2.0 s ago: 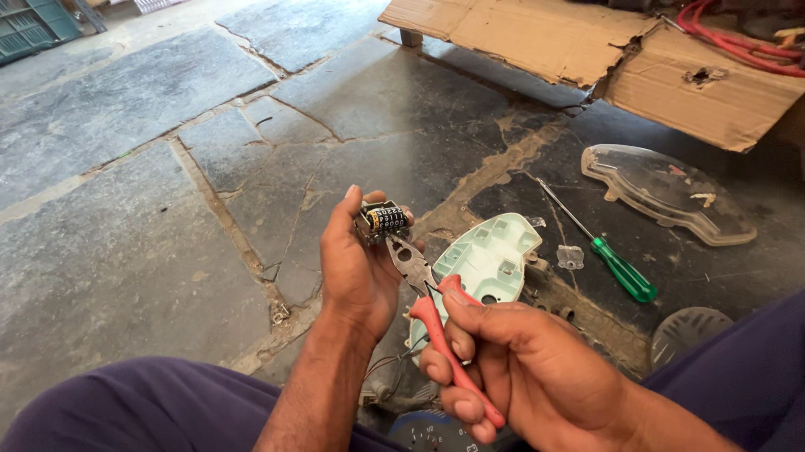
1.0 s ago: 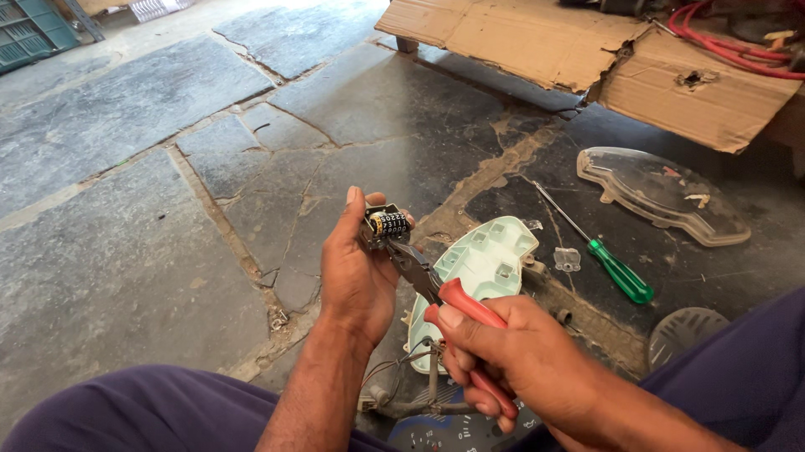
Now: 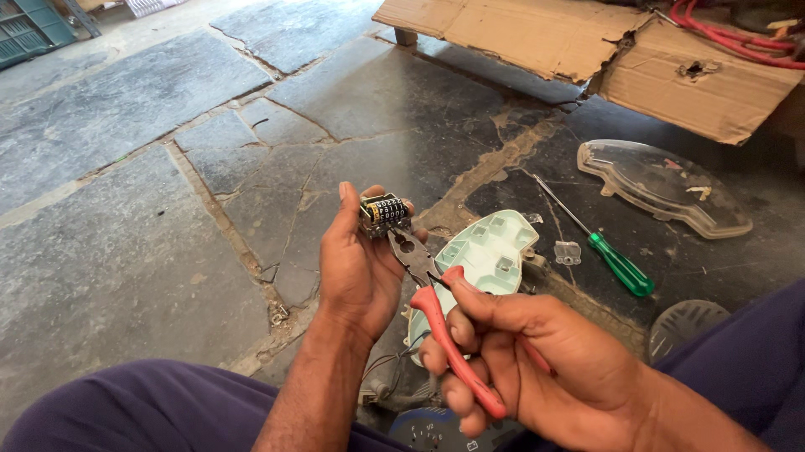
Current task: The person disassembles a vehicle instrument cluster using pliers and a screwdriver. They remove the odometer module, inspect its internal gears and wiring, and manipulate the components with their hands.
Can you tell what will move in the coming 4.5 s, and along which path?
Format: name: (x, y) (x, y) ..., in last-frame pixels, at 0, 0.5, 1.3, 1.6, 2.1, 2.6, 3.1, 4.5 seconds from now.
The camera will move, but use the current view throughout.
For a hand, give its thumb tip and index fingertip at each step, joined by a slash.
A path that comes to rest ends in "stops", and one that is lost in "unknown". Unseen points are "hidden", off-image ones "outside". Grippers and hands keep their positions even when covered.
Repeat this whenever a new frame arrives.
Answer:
odometer module with number wheels: (384, 213) (384, 211) (388, 214) (391, 214) (376, 200) (349, 194) (381, 194) (496, 258)
red-handled pliers: (440, 290) (444, 290) (451, 291) (453, 293) (465, 267) (594, 261) (585, 290) (612, 355)
left hand: (338, 186)/(381, 188) (336, 182)/(379, 184) (343, 185)/(379, 186) (346, 186)/(382, 187) (330, 191)/(371, 197) (308, 189)/(356, 185) (336, 182)/(394, 183) (463, 224)/(520, 268)
right hand: (470, 274)/(462, 337) (461, 271)/(450, 339) (454, 289)/(473, 361) (453, 297)/(475, 361) (471, 276)/(449, 320) (586, 282)/(612, 285) (563, 290)/(607, 294) (525, 231)/(511, 228)

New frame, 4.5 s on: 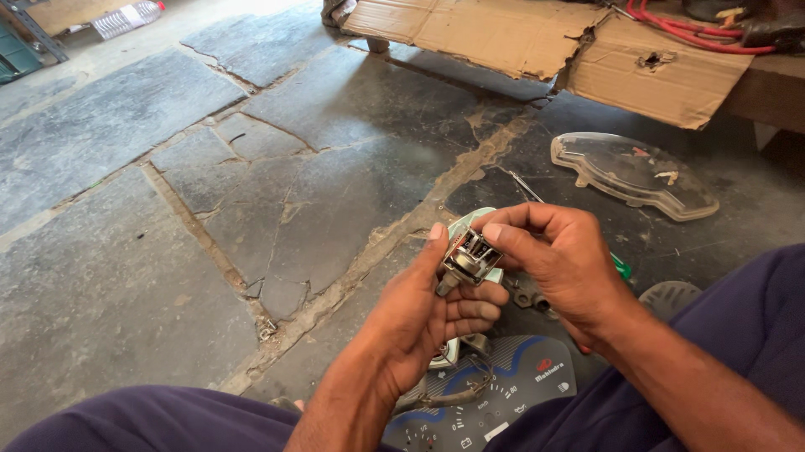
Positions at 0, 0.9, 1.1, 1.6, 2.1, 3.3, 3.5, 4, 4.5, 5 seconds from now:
odometer module with number wheels: (468, 259) (468, 257) (468, 256) (457, 247) (456, 255) (472, 234) (466, 240) (462, 245) stops
left hand: (433, 227)/(492, 267) (431, 225)/(484, 266) (431, 227)/(484, 268) (423, 223)/(478, 259) (426, 226)/(479, 265) (451, 227)/(469, 244) (462, 250)/(471, 251) (477, 265)/(465, 253) (467, 268)/(460, 247) (445, 258)/(452, 254)
right hand: (493, 230)/(480, 228) (491, 231)/(476, 227) (492, 232)/(477, 227) (504, 214)/(475, 217) (476, 252)/(474, 221) (462, 268)/(466, 204) (466, 277)/(463, 212) (469, 283)/(461, 208) (472, 283)/(464, 210) (467, 287)/(460, 210)

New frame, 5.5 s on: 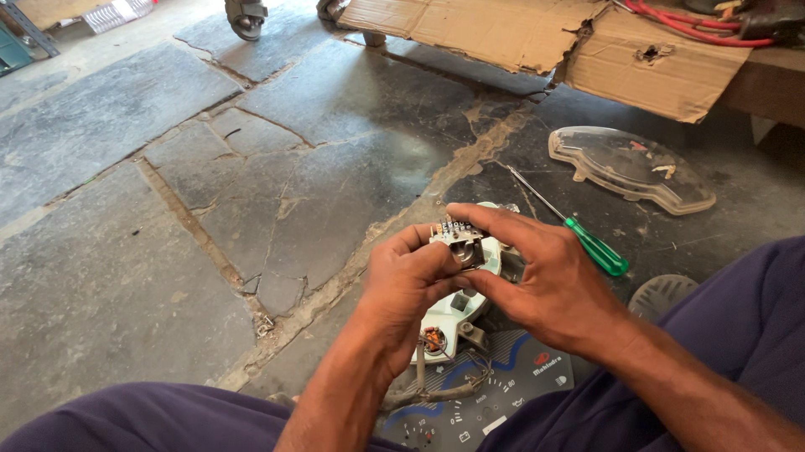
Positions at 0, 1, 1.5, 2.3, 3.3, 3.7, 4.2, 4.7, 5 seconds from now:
odometer module with number wheels: (459, 245) (472, 224) (468, 228) (467, 221) (467, 218) (469, 216) (466, 218) (459, 230) (457, 230)
left hand: (449, 257)/(457, 235) (459, 234)/(467, 223) (451, 228)/(467, 226) (473, 243)/(464, 221) (444, 224)/(471, 214) (449, 226)/(472, 216) (448, 228)/(470, 217) (443, 233)/(453, 215) (443, 229)/(451, 226)
right hand: (467, 281)/(457, 206) (470, 263)/(473, 189) (467, 264)/(472, 190) (472, 256)/(473, 181) (466, 252)/(476, 183) (468, 249)/(477, 182) (467, 257)/(477, 181) (464, 268)/(468, 191) (463, 268)/(464, 193)

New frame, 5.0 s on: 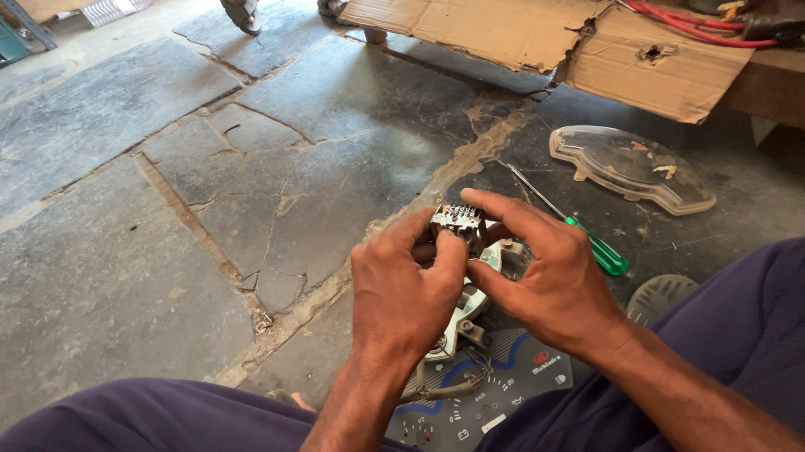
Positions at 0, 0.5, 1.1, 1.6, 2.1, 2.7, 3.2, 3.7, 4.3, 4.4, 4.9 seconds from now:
odometer module with number wheels: (459, 229) (470, 215) (479, 210) (484, 208) (474, 212) (465, 222) (475, 212) (485, 204) (483, 208) (480, 210) (477, 214)
left hand: (445, 228)/(453, 225) (457, 225)/(447, 186) (451, 222)/(443, 188) (457, 219)/(446, 191) (449, 218)/(453, 198) (441, 217)/(443, 197) (434, 211)/(445, 202) (453, 225)/(447, 198) (449, 220)/(450, 214) (451, 221)/(449, 212) (451, 230)/(449, 211)
right hand: (465, 268)/(466, 191) (469, 256)/(482, 181) (477, 244)/(479, 178) (482, 237)/(477, 186) (472, 245)/(477, 185) (463, 262)/(472, 190) (479, 243)/(479, 189) (508, 209)/(482, 215) (486, 231)/(477, 189) (484, 236)/(479, 184) (480, 241)/(480, 183)

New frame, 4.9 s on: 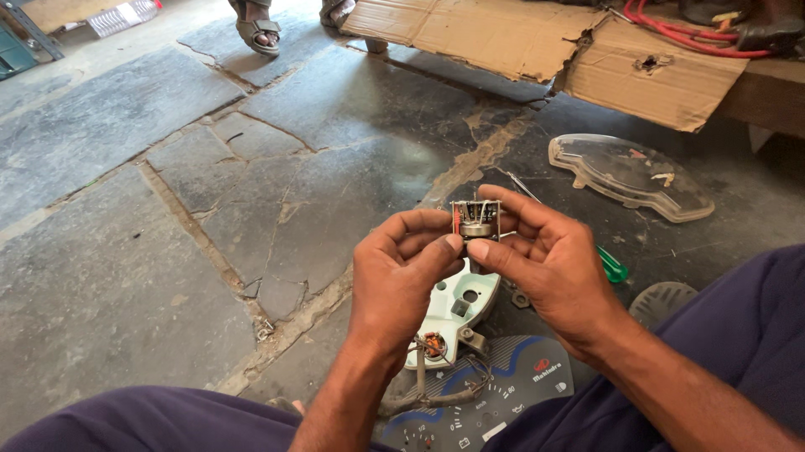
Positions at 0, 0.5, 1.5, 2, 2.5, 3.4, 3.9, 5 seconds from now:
odometer module with number wheels: (475, 222) (473, 219) (484, 222) (477, 229) (470, 236) (447, 247) (453, 255) (450, 261)
left hand: (451, 239)/(448, 219) (439, 237)/(457, 226) (469, 246)/(463, 210) (468, 232)/(458, 214) (452, 235)/(440, 219) (421, 242)/(423, 240) (427, 256)/(429, 260) (421, 262)/(408, 262)
right hand: (479, 249)/(479, 192) (467, 252)/(481, 188) (489, 232)/(476, 202) (482, 244)/(465, 209) (469, 259)/(468, 207) (452, 270)/(462, 232) (456, 279)/(470, 239) (457, 287)/(473, 247)

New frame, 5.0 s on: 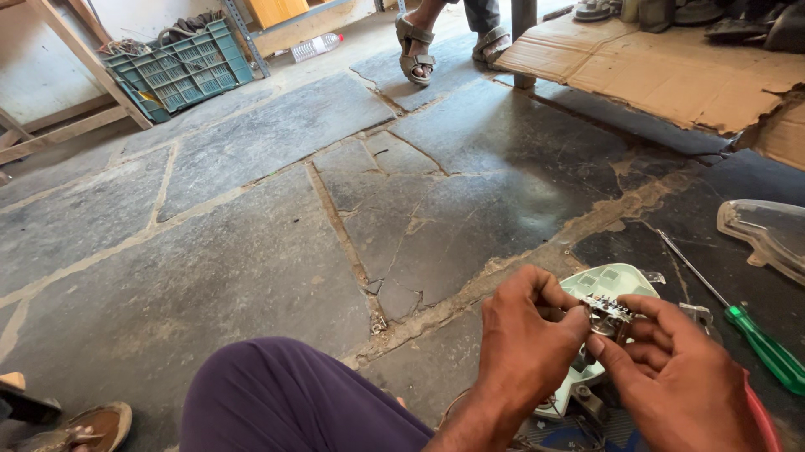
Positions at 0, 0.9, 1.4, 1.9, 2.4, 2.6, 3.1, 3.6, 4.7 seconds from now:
odometer module with number wheels: (605, 318) (626, 316) (641, 295) (608, 281) (570, 264) (567, 263) (572, 271) (555, 273) (557, 270)
red-handled pliers: (750, 395) (750, 395) (750, 395) (750, 395) (754, 387) (754, 385) (759, 419) (759, 419) (752, 389)
left hand: (576, 311)/(562, 308) (606, 312)/(572, 320) (633, 301)/(642, 286) (618, 291)/(614, 283) (606, 288)/(564, 264) (602, 285)/(565, 263) (604, 297)/(569, 274) (527, 251)/(553, 265) (530, 248)/(558, 255)
right hand: (604, 347)/(629, 309) (618, 338)/(634, 290) (645, 321)/(647, 278) (669, 315)/(679, 278) (723, 405)/(764, 372) (720, 403)/(762, 377) (703, 360)/(743, 332) (694, 343)/(732, 316) (708, 393)/(761, 398)

